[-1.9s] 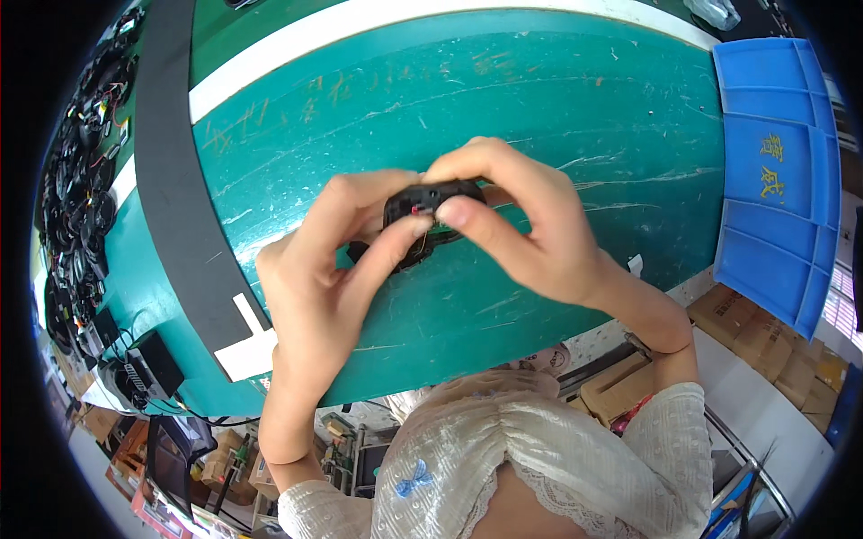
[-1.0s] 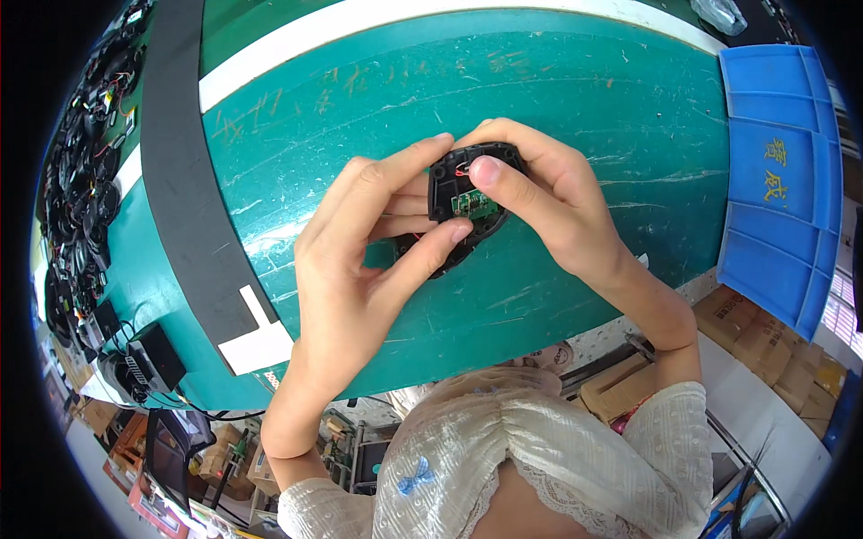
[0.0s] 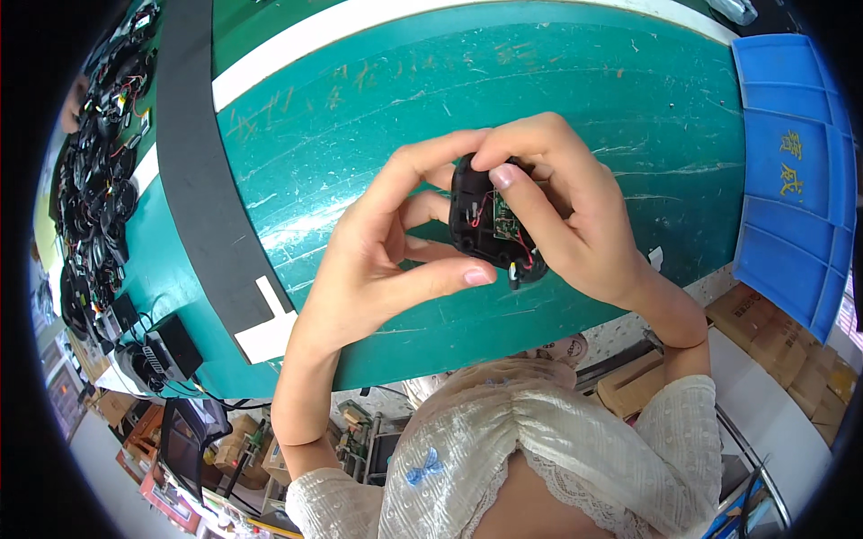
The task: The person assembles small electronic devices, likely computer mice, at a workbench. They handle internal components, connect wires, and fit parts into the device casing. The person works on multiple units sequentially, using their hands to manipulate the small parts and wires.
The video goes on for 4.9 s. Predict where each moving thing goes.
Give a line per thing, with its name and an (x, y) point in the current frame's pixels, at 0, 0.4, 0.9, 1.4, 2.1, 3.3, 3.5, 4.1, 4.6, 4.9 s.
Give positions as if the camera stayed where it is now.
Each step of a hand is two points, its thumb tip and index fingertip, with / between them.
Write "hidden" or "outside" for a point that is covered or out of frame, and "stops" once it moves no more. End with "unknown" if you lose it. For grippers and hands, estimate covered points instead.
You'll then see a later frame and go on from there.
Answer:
black casing with green circuit board: (491, 213) (491, 193) (492, 191) (478, 184) (398, 120) (472, 135) (424, 149) (403, 56) (327, 46) (323, 44)
black rounded cover shell: (526, 264) (537, 231) (545, 220) (531, 243) (502, 149) (415, 214) (376, 190) (323, 121) (244, 129) (242, 128)
small silver battery with yellow tape: (514, 274) (507, 261) (508, 258) (502, 260) (462, 190) (485, 174) (489, 172) (471, 103) (405, 82) (378, 62)
left hand: (490, 269)/(475, 136) (479, 251)/(465, 126) (475, 250)/(462, 123) (474, 244)/(453, 123) (415, 192)/(326, 82) (491, 244)/(414, 108) (440, 188)/(388, 116) (374, 126)/(364, 50) (293, 148)/(299, 49) (294, 138)/(292, 47)
right hand: (505, 175)/(492, 158) (500, 182)/(490, 175) (503, 206)/(492, 195) (486, 207)/(475, 201) (478, 213)/(480, 101) (455, 262)/(417, 173) (530, 192)/(539, 95) outside outside (378, 18)/outside

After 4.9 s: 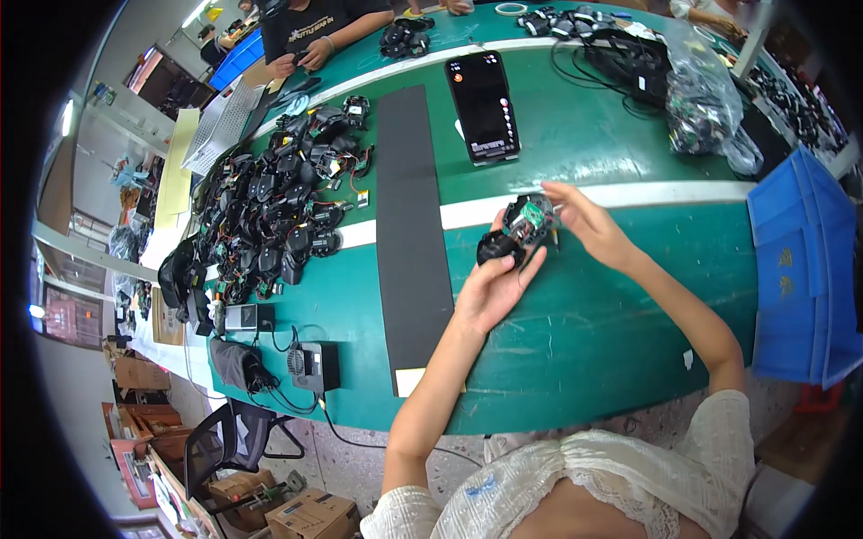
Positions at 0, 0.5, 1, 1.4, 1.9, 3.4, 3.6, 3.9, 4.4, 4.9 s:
black casing with green circuit board: (529, 218) (549, 232) (557, 278) (535, 261) (541, 270) (565, 281) (564, 280) (553, 268) (542, 259) (542, 259)
black rounded cover shell: (498, 249) (531, 273) (572, 303) stops
small silver battery with yellow tape: (554, 237) (599, 266) (598, 281) (589, 248) (586, 259) (580, 271) (580, 270) (593, 266) (599, 246) (590, 231)
left hand: (512, 264)/(504, 210) (516, 249)/(524, 227) (562, 282)/(564, 268) (542, 260)/(541, 250) (554, 273)/(541, 238) (569, 299)/(560, 248) (569, 298)/(559, 248) (564, 283)/(546, 243) (522, 287)/(503, 253) (434, 358)/(423, 335)
right hand: (558, 214)/(546, 187) (590, 242)/(581, 246) (589, 257)/(571, 258) (599, 258)/(586, 239) (593, 269)/(594, 254) (589, 283)/(591, 273) (589, 282)/(592, 273) (601, 273)/(604, 265) (607, 249)/(602, 236) (593, 235)/(590, 223)

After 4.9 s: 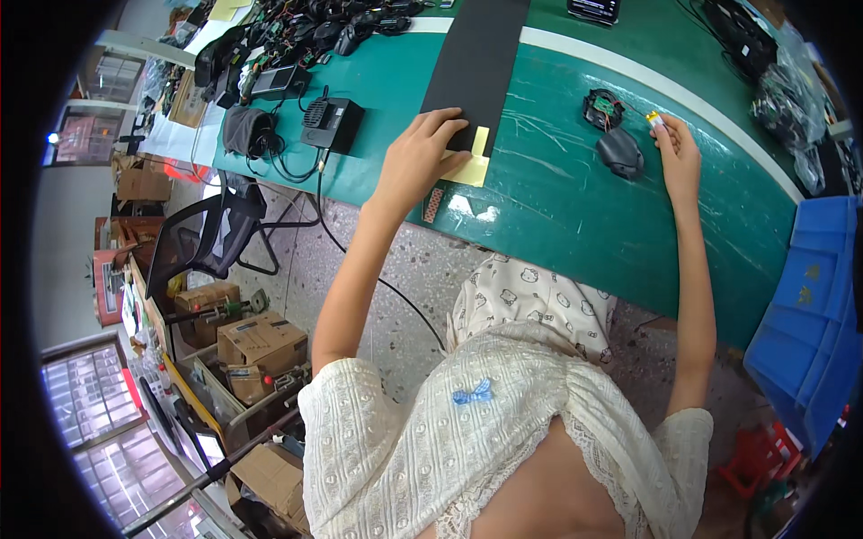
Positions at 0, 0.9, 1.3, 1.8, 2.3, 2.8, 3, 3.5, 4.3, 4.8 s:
small silver battery with yellow tape: (655, 121) (649, 120) (653, 121) (645, 121) (635, 120) (650, 130) (659, 131) (667, 137) (628, 121) (609, 103)
small black foam strip: hidden (459, 128) (487, 87) (635, 98) (645, 118) (647, 132) (657, 131) (667, 140) (648, 137) (629, 137)
left hand: (461, 152)/(461, 122) (455, 107)/(453, 102) (479, 84)/(483, 79) (619, 91)/(626, 91) (628, 126)/(628, 114) (627, 103)/(632, 90) (595, 26)/(595, 15) outside (624, 131)/(629, 113) (607, 122)/(617, 124)
right hand: (657, 125)/(657, 116) (651, 125)/(652, 117) (657, 126)/(659, 116) (644, 125)/(630, 116) (640, 131)/(626, 124) (659, 125)/(644, 136) (669, 124)/(654, 136) (680, 132)/(661, 141) (663, 134)/(654, 139) (631, 151)/(629, 139)

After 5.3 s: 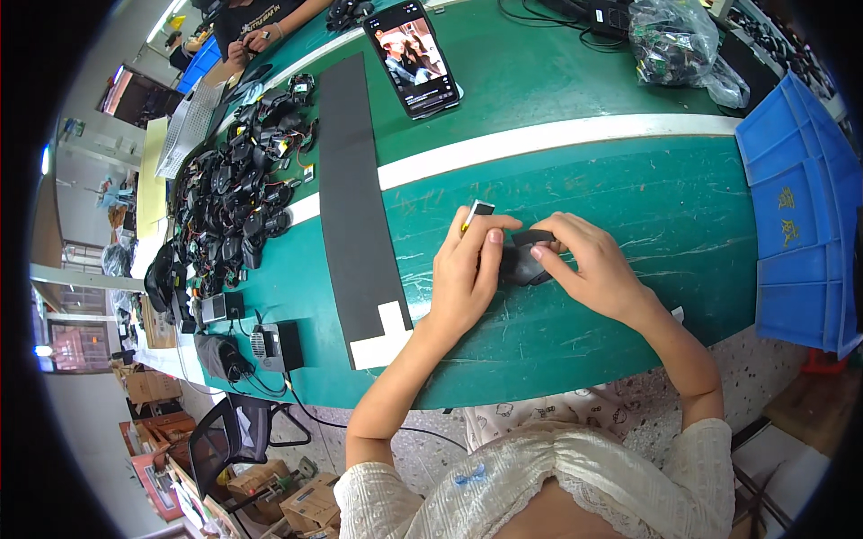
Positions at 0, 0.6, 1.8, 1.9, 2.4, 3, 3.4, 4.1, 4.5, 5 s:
small silver battery with yellow tape: (476, 216) (462, 212) hidden hidden (458, 208) (470, 202) (468, 200) (465, 197) (491, 217) (512, 238)
small black foam strip: (531, 237) (501, 224) (485, 193) (493, 196) (492, 198) (466, 166) (486, 174) (517, 187) (528, 212) (525, 234)
left hand: (505, 233)/(511, 225) (496, 233)/(495, 218) (494, 248)/(467, 189) (498, 246)/(472, 188) (490, 245)/(476, 194) (474, 209)/(454, 167) (475, 203)/(476, 169) (469, 205)/(470, 175) (495, 220)/(492, 194) (515, 246)/(518, 216)
right hand: (539, 252)/(541, 238) (524, 129)/(526, 94) (432, 70)/(446, 54) (422, 77)/(444, 53) (413, 74)/(443, 50) (472, 174)/(468, 156) (489, 177)/(490, 165) (524, 202)/(523, 175) (534, 218)/(531, 203) (533, 240)/(533, 230)

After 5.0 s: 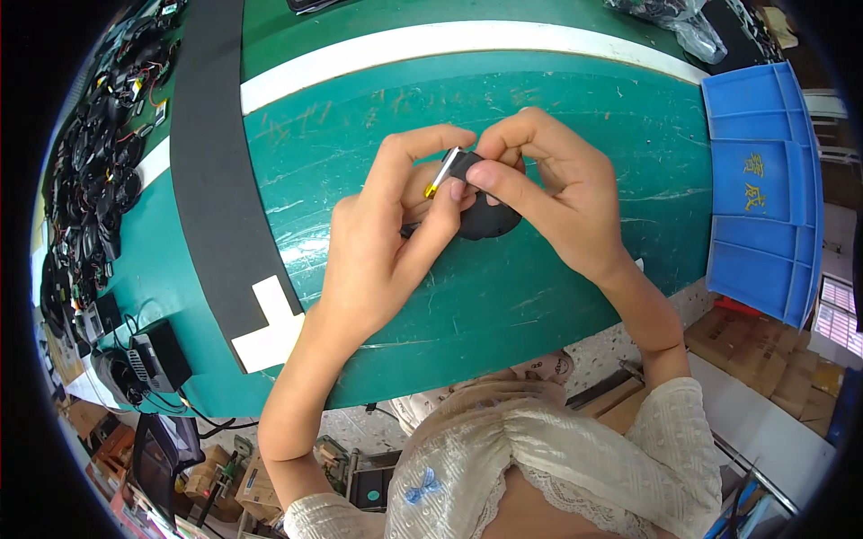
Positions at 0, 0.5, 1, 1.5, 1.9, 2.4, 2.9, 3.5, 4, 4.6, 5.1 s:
small silver battery with yellow tape: (444, 172) (453, 174) (452, 178) (455, 181) (457, 185) (458, 178) (455, 179) (454, 169) (434, 162) (437, 162) (434, 169)
small black foam strip: (465, 166) (470, 175) (468, 180) (469, 182) (472, 183) (467, 175) (466, 175) (466, 167) (448, 166) stops
left hand: (448, 185)/(452, 138) (461, 194)/(462, 134) (455, 195)/(462, 146) (456, 200)/(466, 152) (460, 202)/(468, 155) (455, 199)/(461, 144) (456, 197)/(453, 141) (458, 185)/(445, 144) (436, 173)/(433, 149) (434, 167)/(441, 145) (425, 167)/(439, 155)
right hand: (478, 175)/(479, 161) (488, 182)/(485, 172) (484, 185)/(483, 179) (483, 185)/(490, 183) (482, 188)/(495, 187) (470, 184)/(491, 183) (459, 190)/(480, 177) (475, 171)/(474, 157) (475, 168)/(472, 145) (474, 174)/(479, 159) (480, 174)/(476, 163)

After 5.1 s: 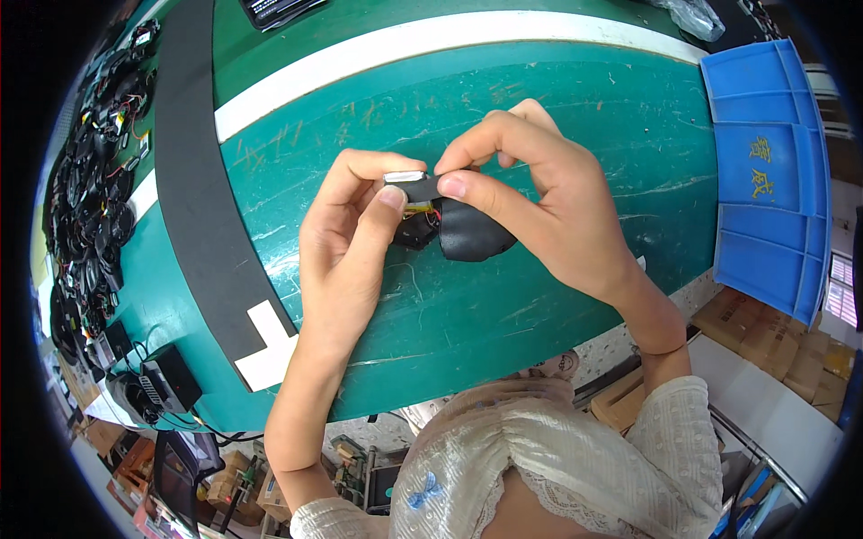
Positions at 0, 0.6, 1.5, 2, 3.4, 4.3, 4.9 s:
small silver battery with yellow tape: (407, 187) (409, 188) (421, 180) (416, 186) (424, 184) (433, 195) (438, 195)
small black foam strip: (419, 190) (418, 193) (433, 188) (419, 200) (427, 198) (434, 203) (437, 202)
left hand: (397, 186)/(412, 171) (397, 190)/(419, 174) (417, 196)/(444, 142) (442, 206)/(428, 134) (432, 214)/(427, 153) (442, 212)/(439, 165) (445, 217)/(447, 169)
right hand: (456, 188)/(451, 177) (443, 195)/(446, 176) (435, 206)/(449, 178) (438, 210)/(450, 194) (432, 226)/(468, 203) (445, 219)/(466, 217) (456, 210)/(482, 217)

